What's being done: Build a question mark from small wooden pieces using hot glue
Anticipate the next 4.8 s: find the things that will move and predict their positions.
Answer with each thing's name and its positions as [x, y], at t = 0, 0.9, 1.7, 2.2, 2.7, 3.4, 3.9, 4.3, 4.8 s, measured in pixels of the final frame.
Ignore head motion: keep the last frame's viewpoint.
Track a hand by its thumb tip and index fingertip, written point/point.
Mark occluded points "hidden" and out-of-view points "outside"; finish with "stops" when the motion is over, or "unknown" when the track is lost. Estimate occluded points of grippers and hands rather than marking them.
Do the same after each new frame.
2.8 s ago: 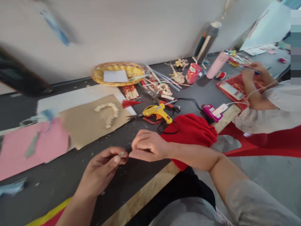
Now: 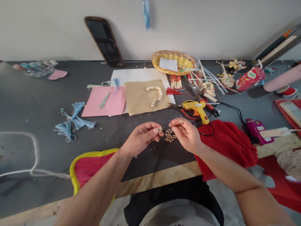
small wooden piece cluster: [160, 129] [165, 136] [164, 137] [164, 136] [164, 136] [166, 134] [157, 126] [143, 106] [144, 87]
left hand: [159, 130]/[161, 131] [165, 138]/[165, 139] [165, 139]/[164, 141] [165, 138]/[166, 140] [164, 137]/[167, 139] [164, 137]/[165, 137] [158, 128]/[160, 122] [146, 107]/[144, 104] [141, 89]/[144, 85]
right hand: [174, 129]/[171, 125] [164, 139]/[164, 136] [164, 139]/[163, 138] [165, 140]/[164, 135] [165, 140]/[164, 135] [168, 137]/[166, 130] [174, 130]/[169, 127] [173, 132]/[167, 130] [172, 132]/[166, 133]

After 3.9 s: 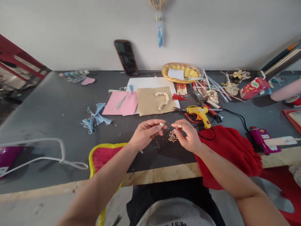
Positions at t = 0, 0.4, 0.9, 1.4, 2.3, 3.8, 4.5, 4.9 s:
small wooden piece cluster: [162, 125] [157, 108] [156, 92] stops
left hand: [163, 126]/[165, 122] [154, 108]/[152, 106] [151, 94]/[153, 91] stops
right hand: [177, 130]/[172, 127] [176, 131]/[170, 129] [175, 131]/[170, 132] [174, 133]/[169, 134] [173, 134]/[169, 136] [172, 136]/[168, 138] stops

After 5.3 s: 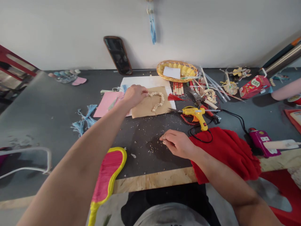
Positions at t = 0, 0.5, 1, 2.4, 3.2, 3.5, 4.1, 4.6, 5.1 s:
small wooden piece cluster: [148, 94] [149, 97] [149, 97] [149, 97] [149, 97] [149, 97] [150, 95] [141, 89] [137, 90]
left hand: [147, 94]/[148, 94] [138, 91]/[143, 88] [131, 97]/[135, 92] [144, 120]/[148, 117] [144, 120]/[148, 116] [147, 116]/[146, 108] [149, 98]/[147, 97] [140, 92]/[140, 91] [135, 92]/[136, 91]
right hand: [165, 140]/[161, 143] [166, 140]/[161, 143] [165, 140]/[160, 141] [169, 131]/[180, 140] [141, 177]/[134, 173] [141, 203]/[133, 205] [141, 199]/[137, 198] [142, 196]/[138, 195] [142, 196]/[138, 194]

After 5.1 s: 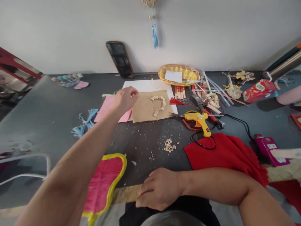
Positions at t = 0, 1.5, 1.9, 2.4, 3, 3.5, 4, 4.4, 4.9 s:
small wooden piece cluster: [138, 94] [128, 114] [128, 114] [129, 114] [130, 115] hidden hidden hidden [135, 119]
brown paper sheet: [151, 106] [147, 108] [148, 108] [148, 108] [147, 107] [148, 107] [151, 111] [146, 117] [148, 118]
curved shape of glued wooden pieces: [162, 104] [162, 104] [162, 104] [162, 104] [162, 104] [162, 104] [165, 107] [161, 114] [161, 115]
yellow hot glue gun: [199, 120] [199, 120] [193, 118] [193, 118] [204, 116] stops
left hand: [137, 96]/[138, 95] [131, 113]/[133, 113] [131, 114]/[132, 113] [132, 115]/[133, 113] [133, 116]/[135, 114] [130, 115]/[133, 114] [127, 114]/[130, 114] [125, 113]/[127, 111] [137, 117]/[139, 117]
right hand: [143, 207]/[139, 205] [164, 117]/[166, 120] [182, 116]/[185, 105] [185, 121]/[186, 110] [167, 118]/[167, 114] [171, 114]/[172, 117] [173, 120]/[173, 121] [166, 130]/[166, 131] [167, 133]/[168, 127]

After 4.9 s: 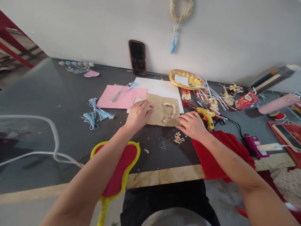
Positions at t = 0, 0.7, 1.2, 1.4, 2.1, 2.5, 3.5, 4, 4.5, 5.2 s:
small wooden piece cluster: [154, 109] [160, 110] hidden hidden hidden [161, 109] [158, 108] [157, 106] [156, 105] [150, 103]
brown paper sheet: [163, 110] [160, 107] [158, 106] [158, 105] [158, 105] [159, 108] stops
curved shape of glued wooden pieces: [172, 110] [170, 106] [170, 104] [170, 104] [169, 105] [169, 105] [170, 105] [166, 102] [169, 105] [169, 105]
left hand: [152, 109]/[153, 109] [158, 110]/[159, 110] [161, 113]/[164, 114] [163, 113]/[166, 115] [164, 114]/[166, 114] [158, 110]/[160, 107] [157, 108]/[158, 107] [155, 107]/[156, 105] [155, 106]/[155, 105] [149, 105]/[149, 103]
right hand: [177, 126]/[177, 121] [175, 119]/[175, 115] [172, 118]/[172, 113] [172, 118]/[172, 114] [172, 118]/[172, 113] [175, 116]/[173, 113] [172, 117]/[169, 113] [165, 117]/[164, 117] [169, 122]/[167, 122] [176, 116]/[174, 114]

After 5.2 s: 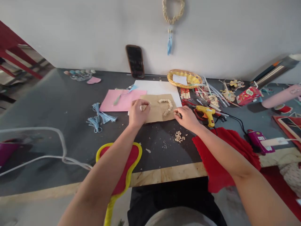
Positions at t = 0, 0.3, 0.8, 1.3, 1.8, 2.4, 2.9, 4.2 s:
small wooden piece cluster: [149, 104] [149, 104] [153, 97] [156, 98] stops
left hand: [148, 106]/[148, 104] [147, 105]/[146, 104] [151, 101]/[152, 100] unknown
right hand: [176, 115]/[174, 113] [175, 121]/[172, 116] [179, 130]/[173, 130] [179, 131]/[174, 131] [178, 132]/[173, 133] [178, 133]/[173, 134] [177, 133]/[173, 135] [180, 103]/[177, 101]

